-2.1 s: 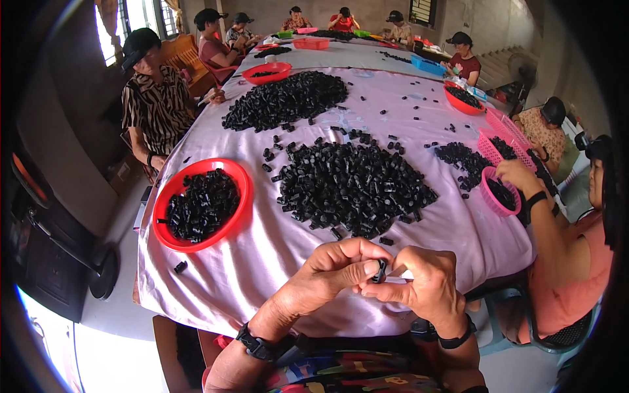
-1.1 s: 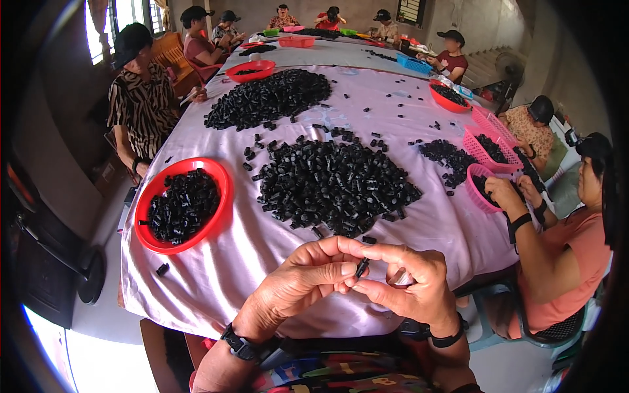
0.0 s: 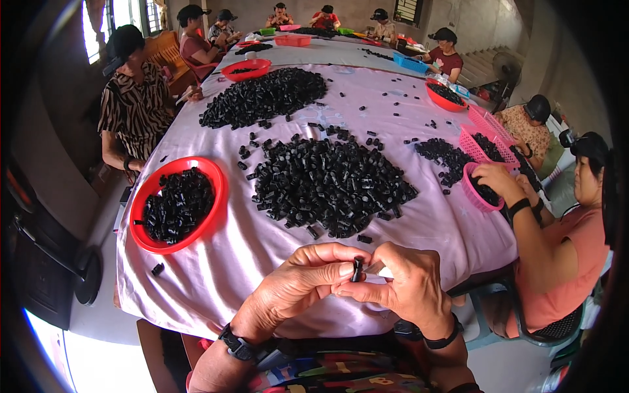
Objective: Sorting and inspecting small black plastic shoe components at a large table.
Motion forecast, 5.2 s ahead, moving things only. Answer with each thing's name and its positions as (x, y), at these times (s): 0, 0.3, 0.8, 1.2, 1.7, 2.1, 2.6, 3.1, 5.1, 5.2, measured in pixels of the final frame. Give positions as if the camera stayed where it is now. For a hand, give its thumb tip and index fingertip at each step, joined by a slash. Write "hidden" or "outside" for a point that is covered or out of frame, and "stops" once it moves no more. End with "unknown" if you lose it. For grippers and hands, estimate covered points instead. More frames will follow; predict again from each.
small metal trimming knife: (375, 268) (374, 269) (373, 268) (374, 269) (373, 268) (372, 268) (389, 277) (400, 275) (381, 271) (381, 271)
right hand: (345, 290)/(380, 269) (342, 289)/(381, 271) (341, 290)/(387, 273) (344, 290)/(387, 274) (342, 289)/(390, 274) (345, 289)/(386, 274) (367, 273)/(366, 250) (367, 277)/(366, 258) (349, 295)/(391, 272) (348, 294)/(391, 273)

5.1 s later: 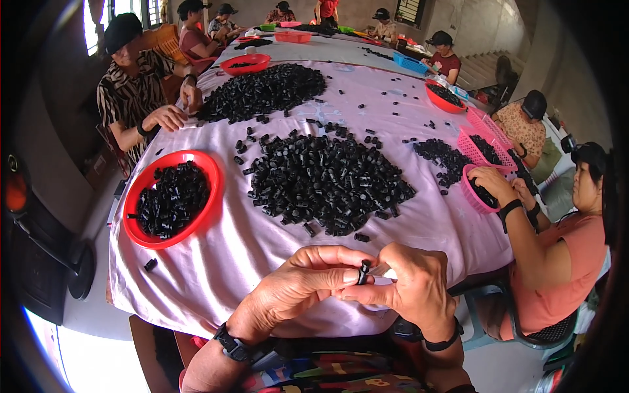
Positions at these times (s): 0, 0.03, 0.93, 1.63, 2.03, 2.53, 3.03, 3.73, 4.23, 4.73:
small metal trimming knife: (379, 270) (380, 270) (377, 268) (397, 276) (400, 274) (403, 273) (405, 272) (404, 268) stops
left hand: (350, 274)/(367, 260) (350, 274)/(367, 260) (349, 271)/(365, 255) (350, 268)/(369, 258) (350, 276)/(369, 259) (350, 279)/(368, 260) (352, 278)/(370, 257) (347, 260)/(362, 267) (356, 268)/(369, 270) (355, 272)/(364, 256)
right hand: (346, 294)/(390, 272) (346, 293)/(390, 272) (344, 289)/(393, 275) (372, 273)/(367, 255) (368, 278)/(368, 257) (371, 278)/(368, 256) (373, 272)/(372, 258) (373, 270)/(368, 251) (374, 269)/(372, 254) (374, 266)/(371, 248)

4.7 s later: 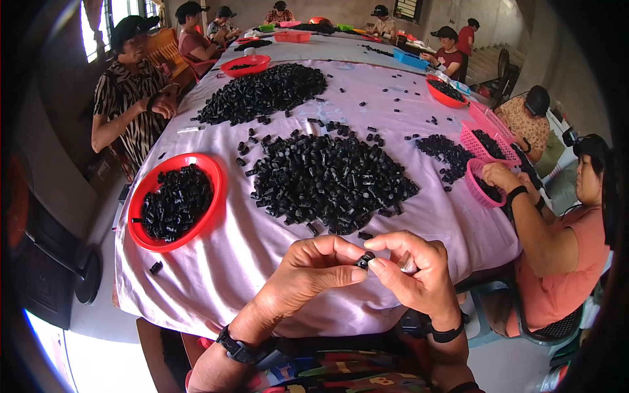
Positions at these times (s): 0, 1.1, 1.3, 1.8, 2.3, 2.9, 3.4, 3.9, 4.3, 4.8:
small black plastic shoe component: (365, 260) (370, 259) (328, 220) hidden hidden hidden hidden hidden hidden hidden
small black plastic shoe component: hidden hidden hidden hidden (311, 232) (333, 246) (355, 255) (363, 257) stops
small metal trimming knife: (408, 264) (409, 258) (410, 245) (385, 233) (380, 231) (379, 251) (386, 264) (397, 253) stops
left hand: (359, 271)/(367, 255) (357, 267)/(368, 254) (309, 223)/(317, 216) (210, 187)/(221, 177) (311, 236)/(315, 223) (323, 236)/(345, 239) (341, 246)/(360, 244) (349, 256)/(364, 247) (354, 264)/(362, 256) (352, 266)/(358, 246)
right hand: (378, 265)/(374, 247) (378, 258)/(371, 247) (382, 245)/(380, 230) (373, 243)/(374, 228) (373, 242)/(377, 237) (357, 268)/(364, 247) (355, 275)/(368, 258) (374, 259)/(375, 250) (375, 262)/(375, 253) (376, 266)/(374, 250)

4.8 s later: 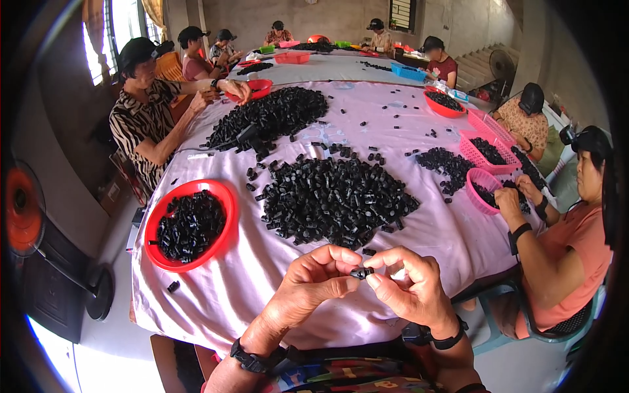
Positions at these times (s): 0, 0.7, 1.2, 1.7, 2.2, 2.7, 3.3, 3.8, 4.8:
small metal trimming knife: (395, 269) (397, 274) (399, 275) (380, 275) (373, 278) (373, 281) (371, 281) (371, 281) (384, 279)
left hand: (353, 280)/(358, 261) (358, 283)/(362, 271) (352, 279)/(367, 269) (345, 276)/(361, 266) (348, 277)/(363, 267) (348, 279)/(363, 269) (349, 277)/(364, 268) (349, 275)/(363, 268) (344, 268)/(358, 261)
right hand: (374, 278)/(372, 265) (374, 283)/(369, 265) (376, 283)/(369, 268) (356, 293)/(373, 277) (349, 300)/(375, 282) (350, 302)/(377, 283) (349, 301)/(379, 283) (348, 297)/(380, 283) (367, 282)/(365, 264)

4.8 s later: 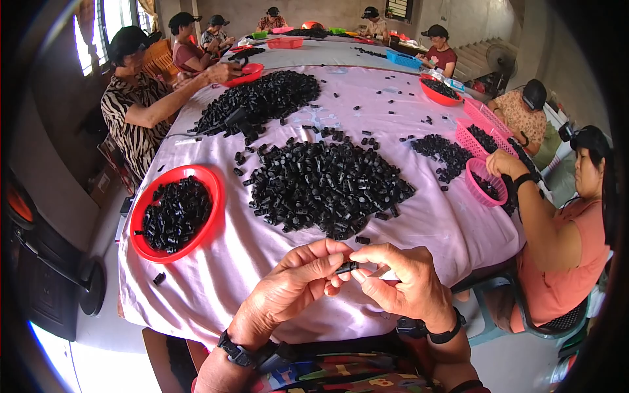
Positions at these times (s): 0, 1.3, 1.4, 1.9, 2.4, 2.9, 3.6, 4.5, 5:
small metal trimming knife: (379, 271) (369, 300) (369, 299) (365, 269) stops
right hand: (362, 274)/(359, 254) (348, 285)/(353, 270) (346, 286)/(353, 272) (339, 287)/(361, 262) (339, 288)/(365, 267) stops

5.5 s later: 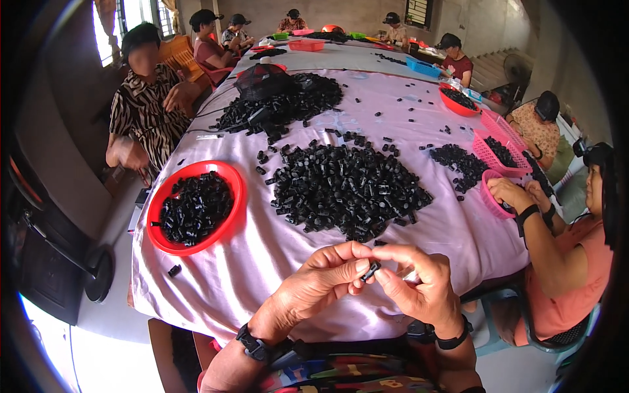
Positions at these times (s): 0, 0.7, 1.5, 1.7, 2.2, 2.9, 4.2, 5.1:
small metal trimming knife: (408, 276) (411, 272) (410, 283) (404, 289) (397, 297) (389, 270) (386, 275) (414, 277)
right hand: (380, 273)/(382, 252) (386, 275)/(384, 256) (377, 281)/(387, 264) (373, 276)/(381, 254) (370, 282)/(381, 266) (362, 289)/(385, 269) (360, 288)/(381, 272) (388, 273)/(386, 262)

